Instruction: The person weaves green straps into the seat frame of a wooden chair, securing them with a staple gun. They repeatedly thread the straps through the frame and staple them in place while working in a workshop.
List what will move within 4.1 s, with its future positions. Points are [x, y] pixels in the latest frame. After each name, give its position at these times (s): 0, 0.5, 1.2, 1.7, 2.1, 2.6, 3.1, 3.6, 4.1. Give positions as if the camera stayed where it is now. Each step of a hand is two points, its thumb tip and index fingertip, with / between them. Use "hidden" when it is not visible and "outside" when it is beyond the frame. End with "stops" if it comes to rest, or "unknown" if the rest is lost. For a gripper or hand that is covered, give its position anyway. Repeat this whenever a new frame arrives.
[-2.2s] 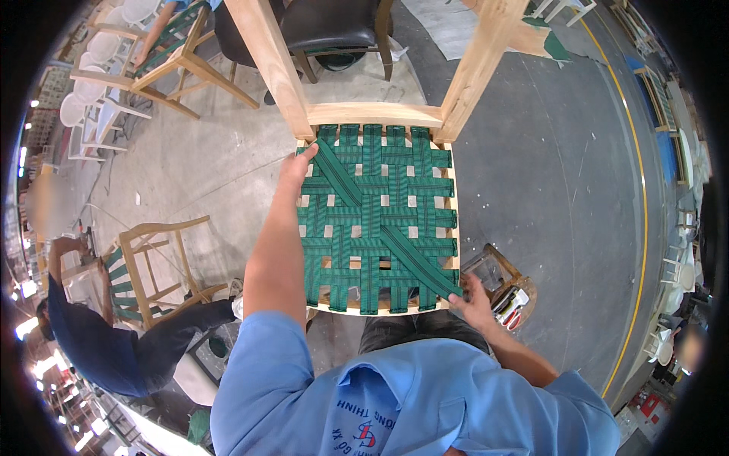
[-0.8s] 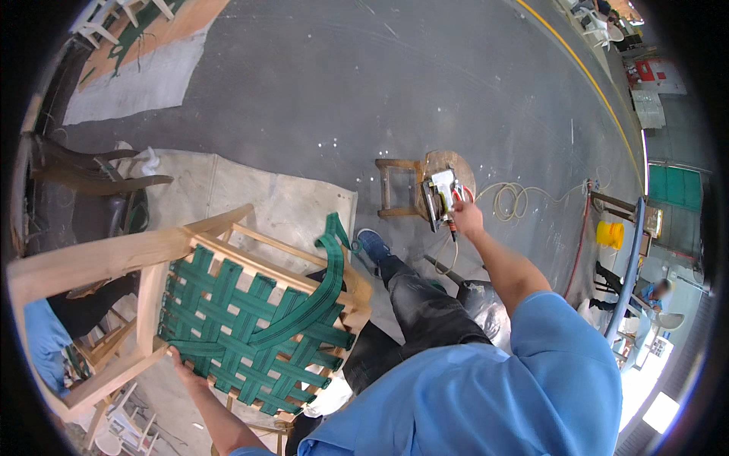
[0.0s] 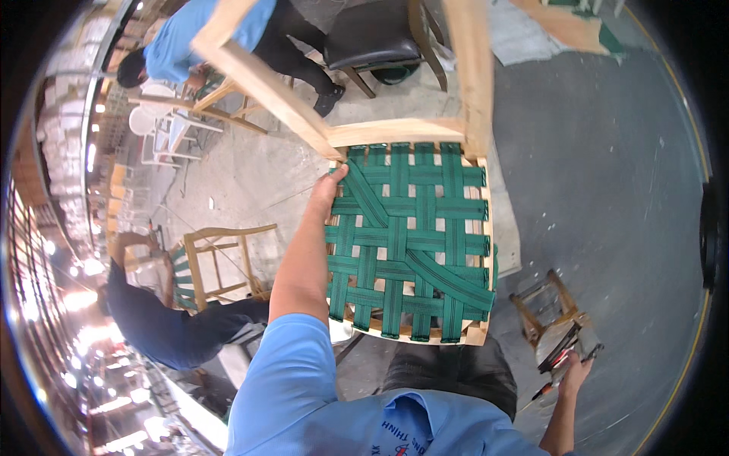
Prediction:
long green webbing strap: [427, 268] [440, 261] [418, 270] [422, 270] [424, 269] [417, 271] [418, 271] [421, 274] [436, 263]
grey pneumatic staple gun: [567, 351] [389, 214] [360, 176] [367, 175] [360, 176] [357, 177] [358, 178] [363, 178] [426, 224]
left hand: [347, 166]/[351, 175] [364, 165]/[356, 174] [363, 165]/[355, 176] [367, 167]/[357, 174] [367, 174]/[356, 170] [364, 174]/[353, 170] [364, 174]/[353, 170] [364, 176]/[355, 173] [360, 163]/[354, 175]
right hand: [573, 349]/[584, 339] [397, 212]/[410, 191] [358, 169]/[372, 169] [367, 171]/[378, 172] [360, 171]/[371, 171] [356, 173]/[368, 173] [359, 177]/[369, 174] [361, 174]/[372, 172] [425, 221]/[436, 204]

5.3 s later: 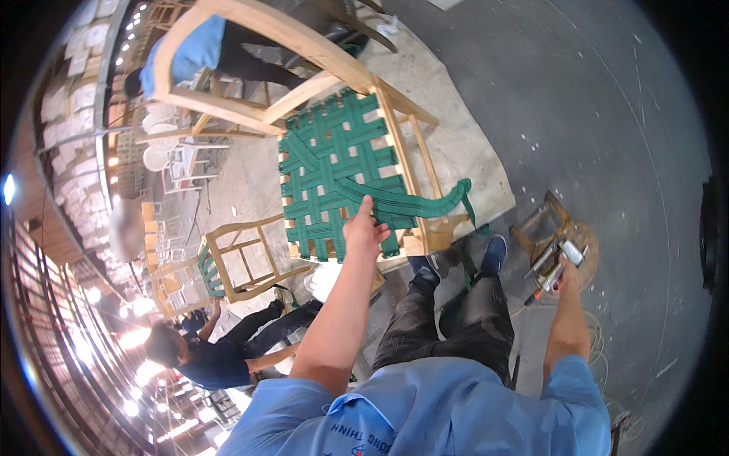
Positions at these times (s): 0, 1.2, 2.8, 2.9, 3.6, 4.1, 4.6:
left hand: [372, 197]/[373, 209] [468, 263]/[472, 253] [375, 228]/[402, 216] [375, 229]/[402, 217] [415, 383]/[423, 375] [431, 391]/[439, 384] [421, 388]/[429, 383]
right hand: [561, 252]/[562, 256] [361, 171]/[360, 186] [358, 168]/[367, 178] [357, 168]/[367, 179] [366, 185]/[375, 197] [340, 251]/[351, 258] [334, 259]/[345, 264]

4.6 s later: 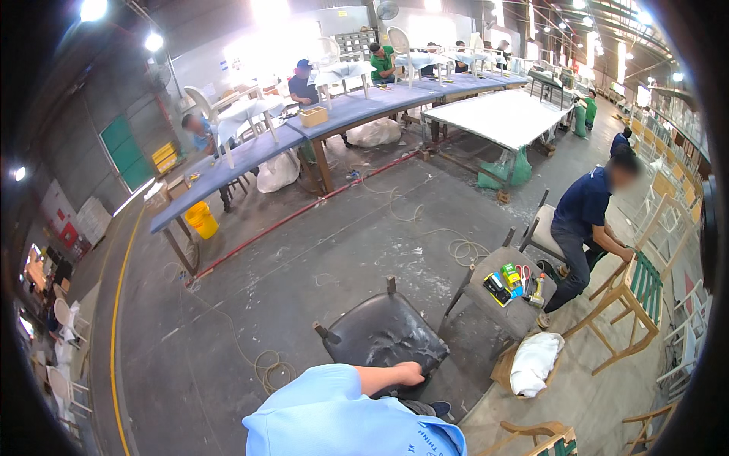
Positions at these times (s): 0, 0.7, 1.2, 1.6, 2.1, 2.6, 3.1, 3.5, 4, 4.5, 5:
left hand: [425, 381]/[418, 379] outside outside outside outside outside outside outside outside stops
right hand: [532, 450]/[522, 450] outside outside outside outside outside outside outside outside outside outside

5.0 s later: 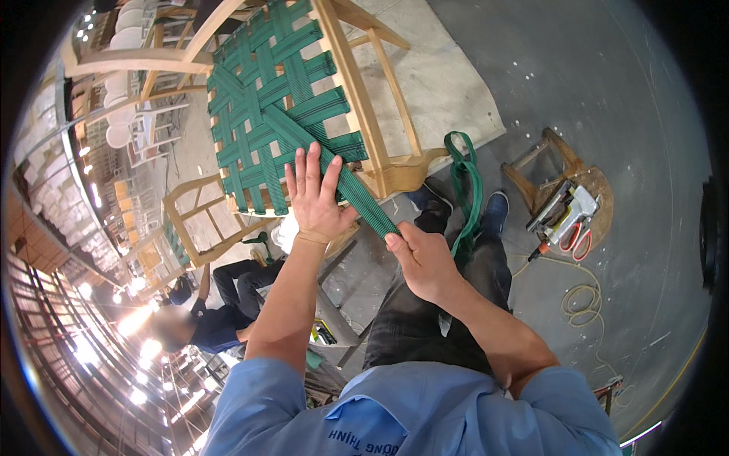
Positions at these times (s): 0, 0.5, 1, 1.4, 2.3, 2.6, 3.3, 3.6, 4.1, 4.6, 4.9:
long green webbing strap: [367, 205] [377, 201] [380, 186] [394, 185] [372, 193] [369, 191] [393, 170] [408, 160] [427, 144] stops
grey pneumatic staple gun: [566, 213] [566, 213] [566, 213] [566, 213] [566, 213] [568, 209] [576, 217] [565, 194] [374, 174] [378, 168] [379, 167]
left hand: [362, 193]/[337, 151] [364, 203]/[350, 157] [375, 207]/[360, 159] [425, 215]/[424, 219] [408, 189]/[398, 212] [407, 191]/[396, 209] [423, 183]/[419, 204] [431, 186]/[430, 196] [434, 185]/[432, 160] [435, 178]/[430, 155] [434, 179]/[428, 155]
right hand: [387, 236]/[403, 248] [406, 227]/[414, 240] [411, 195]/[421, 205] [417, 193]/[429, 204] [412, 206]/[413, 197] [551, 212]/[553, 212] [573, 219]/[591, 214] [554, 199]/[563, 161] [374, 185]/[360, 129] [383, 183]/[366, 136] [384, 180]/[366, 134]

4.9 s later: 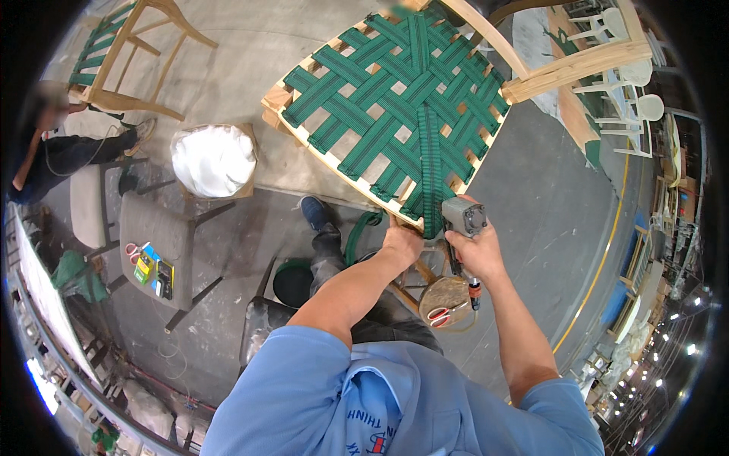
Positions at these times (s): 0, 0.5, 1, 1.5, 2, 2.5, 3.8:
long green webbing strap: [433, 211] [434, 197] [424, 212] [425, 194] [418, 193] [425, 192] [424, 193]
grey pneumatic staple gun: [462, 231] [451, 235] [492, 285] [482, 320] [465, 276] [459, 240] [445, 235]
left hand: [419, 236]/[421, 218] [417, 238]/[419, 223] [432, 237]/[417, 246] [418, 206]/[417, 181] [429, 184]/[425, 171] [433, 189]/[429, 175] [435, 189]/[432, 175]
right hand: [450, 235]/[458, 202] [437, 240]/[446, 204] [481, 285]/[505, 251] [473, 322]/[495, 296] [451, 277]/[473, 244] [443, 239]/[458, 205] [432, 237]/[446, 203]

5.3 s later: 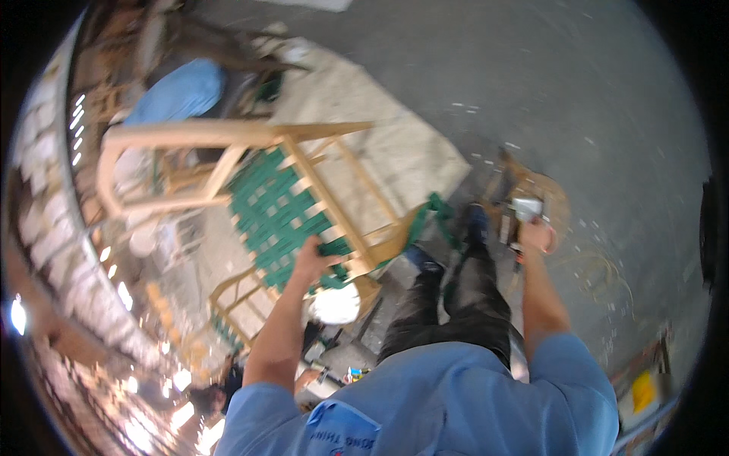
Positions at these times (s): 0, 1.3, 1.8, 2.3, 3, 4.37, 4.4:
long green webbing strap: [333, 253] [337, 261] [333, 271] [380, 301] [393, 285] [384, 231] [377, 218]
red-handled scissors: hidden [343, 247] [349, 252] [549, 233] hidden hidden hidden
left hand: [344, 258]/[325, 246] [334, 262]/[328, 253] [330, 267]/[323, 258] [324, 310]/[334, 300] [356, 308]/[352, 289] [276, 271]/[293, 270] [278, 271]/[295, 269]
right hand: [526, 214]/[533, 220] [370, 235]/[351, 230] [368, 243]/[353, 239] [548, 215]/[563, 205] [546, 218]/[560, 201] [375, 181]/[368, 186] [369, 170]/[364, 177]

